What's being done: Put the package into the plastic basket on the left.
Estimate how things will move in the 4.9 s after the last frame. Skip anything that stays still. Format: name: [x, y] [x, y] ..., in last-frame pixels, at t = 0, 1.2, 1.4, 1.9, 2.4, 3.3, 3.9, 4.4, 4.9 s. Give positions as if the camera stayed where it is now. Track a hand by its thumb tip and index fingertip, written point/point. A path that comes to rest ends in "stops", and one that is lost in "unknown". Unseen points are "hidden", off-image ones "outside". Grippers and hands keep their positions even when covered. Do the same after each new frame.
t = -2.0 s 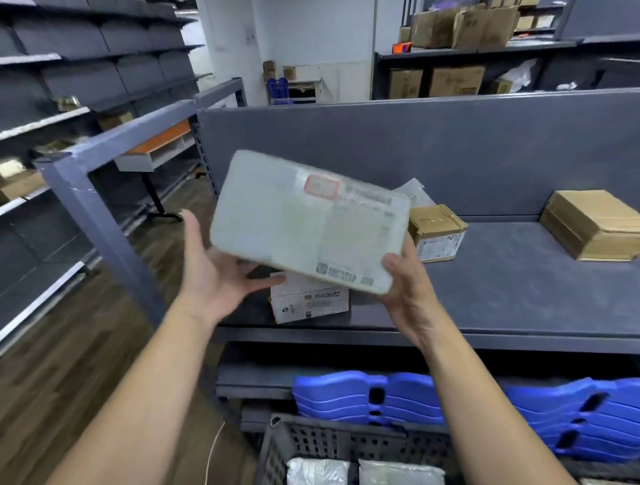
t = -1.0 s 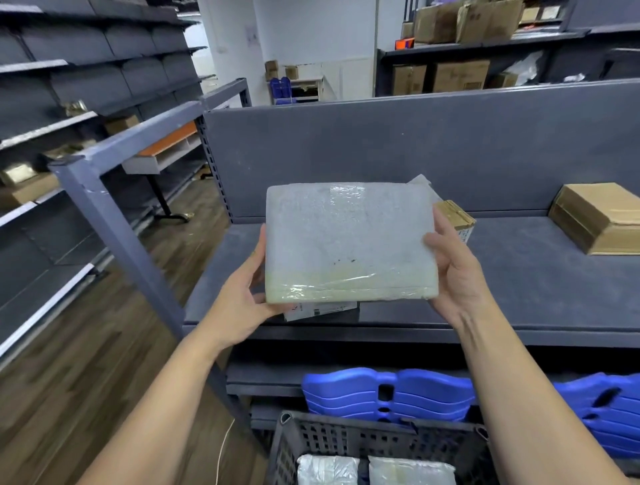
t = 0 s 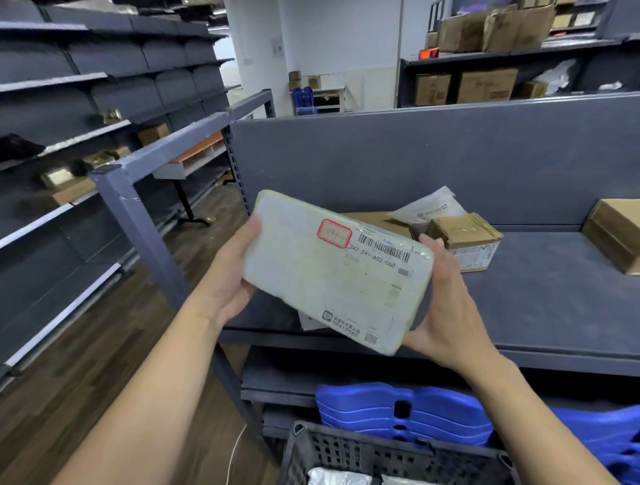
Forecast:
white taped foam package: [338, 272] [414, 233] [408, 232] [374, 240] [364, 241] [378, 236] [365, 268] [378, 283] [368, 268]
left hand: [257, 213]/[286, 221] [332, 256]/[330, 236] [332, 255]/[333, 230] [336, 224]/[347, 222] [316, 210]/[331, 230] [316, 237]/[318, 221] [288, 237]/[300, 214] [290, 258]/[294, 231] [265, 261]/[289, 257]
right hand: [376, 322]/[434, 234] [435, 277]/[384, 273] [436, 277]/[386, 271] [408, 283]/[370, 291] [413, 275]/[444, 234] [407, 287]/[407, 250] [458, 268]/[406, 264] [474, 265]/[454, 279] [493, 252]/[448, 256]

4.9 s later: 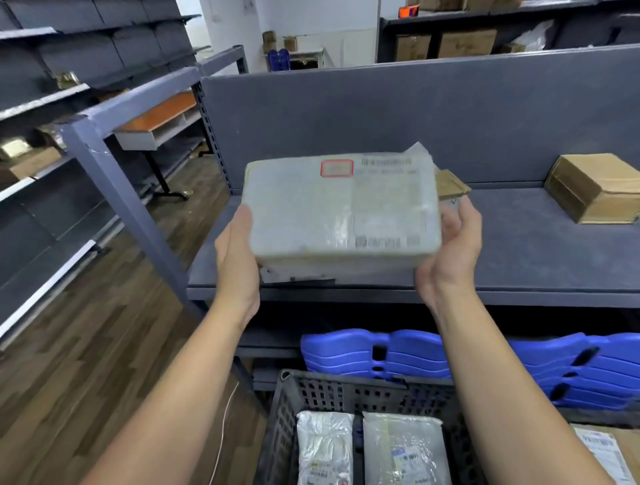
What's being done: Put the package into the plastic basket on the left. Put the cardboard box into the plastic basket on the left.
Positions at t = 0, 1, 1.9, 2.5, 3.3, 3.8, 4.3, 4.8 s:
white taped foam package: [342, 212] [352, 299] [344, 389] [341, 419] [320, 449] [304, 458] [305, 466] [312, 420]
left hand: [244, 207]/[266, 203] [258, 354]/[265, 311] [325, 444]/[312, 377] [333, 459]/[304, 388] [347, 479]/[294, 429] [332, 484]/[304, 440] outside/[311, 462] [317, 440]/[309, 422]
right hand: [455, 194]/[416, 199] [397, 326]/[384, 300] [401, 394]/[391, 382] [394, 400]/[390, 387] [335, 440]/[345, 412] [322, 458]/[330, 415] [313, 465]/[318, 413] [336, 420]/[348, 397]

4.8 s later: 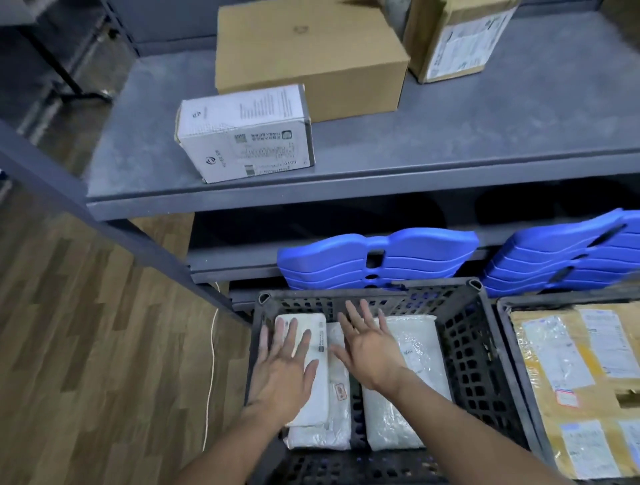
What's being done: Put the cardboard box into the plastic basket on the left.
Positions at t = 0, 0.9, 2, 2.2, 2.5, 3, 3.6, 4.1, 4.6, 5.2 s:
flat brown cardboard box: [308, 58] [308, 58] outside [300, 36] [306, 40] [310, 23] [306, 106] [306, 161] [319, 121] [352, 130]
left hand: [311, 361]/[298, 342] [220, 52]/[216, 42] outside outside outside outside/[200, 6] [88, 68]/[104, 19] [95, 181]/[167, 159] [38, 138]/[129, 119] [126, 39]/[143, 7]
right hand: [331, 341]/[341, 310] [415, 69]/[425, 68] outside outside outside [416, 8]/outside [496, 174]/[467, 111] [469, 233]/[447, 160] [480, 201]/[462, 147] unknown

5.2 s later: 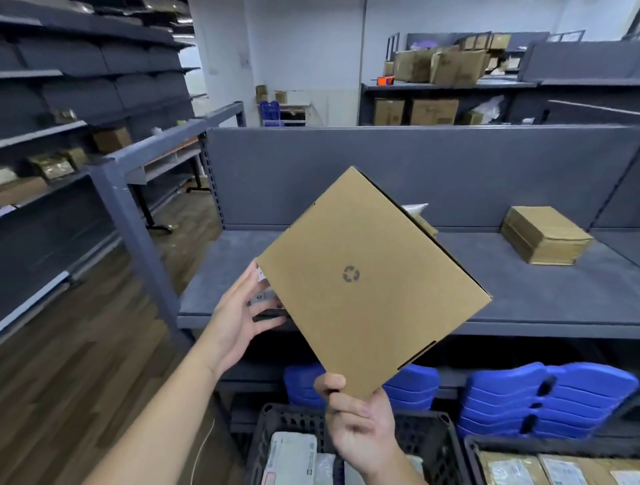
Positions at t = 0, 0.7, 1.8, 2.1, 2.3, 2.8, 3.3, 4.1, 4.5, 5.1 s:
flat brown cardboard box: [339, 296] [359, 303] [329, 302] [347, 269] [341, 257] [324, 327] [366, 392] outside outside outside
left hand: [260, 271]/[263, 253] [271, 255]/[275, 269] [250, 252]/[265, 269] [294, 312]/[286, 275] [285, 296]/[280, 274] [258, 259]/[266, 259] [299, 380]/[307, 363] outside/[334, 481] outside outside

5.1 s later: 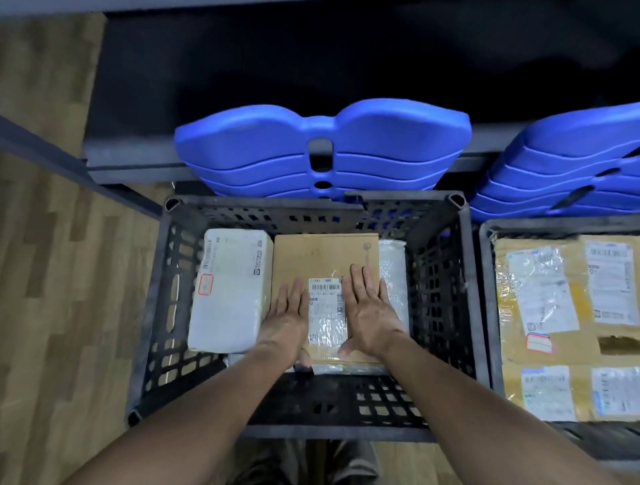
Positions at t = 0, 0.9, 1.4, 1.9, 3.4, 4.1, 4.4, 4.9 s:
flat brown cardboard box: [326, 297] [224, 391] stops
left hand: [305, 360]/[301, 285] [260, 271]/[242, 207] [165, 219]/[135, 137] outside unknown
right hand: [339, 351]/[348, 272] [269, 286]/[309, 218] [226, 245]/[265, 169] outside unknown

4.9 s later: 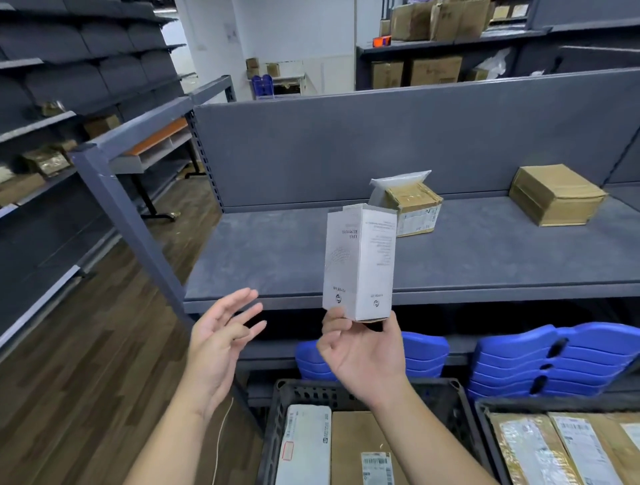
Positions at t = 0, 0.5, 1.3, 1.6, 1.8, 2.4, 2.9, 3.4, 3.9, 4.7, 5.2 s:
small white printed box: [360, 263] [318, 295] [321, 257] [309, 276] [320, 268] [318, 280] [333, 298] [355, 366] [343, 462] outside outside
left hand: [246, 335]/[251, 296] [308, 232]/[318, 203] [291, 249]/[294, 261] [285, 241]/[283, 288] [258, 224]/[285, 257] [280, 309]/[281, 261] [295, 296]/[283, 274] [311, 357]/[317, 341] [302, 459]/[305, 431] outside outside

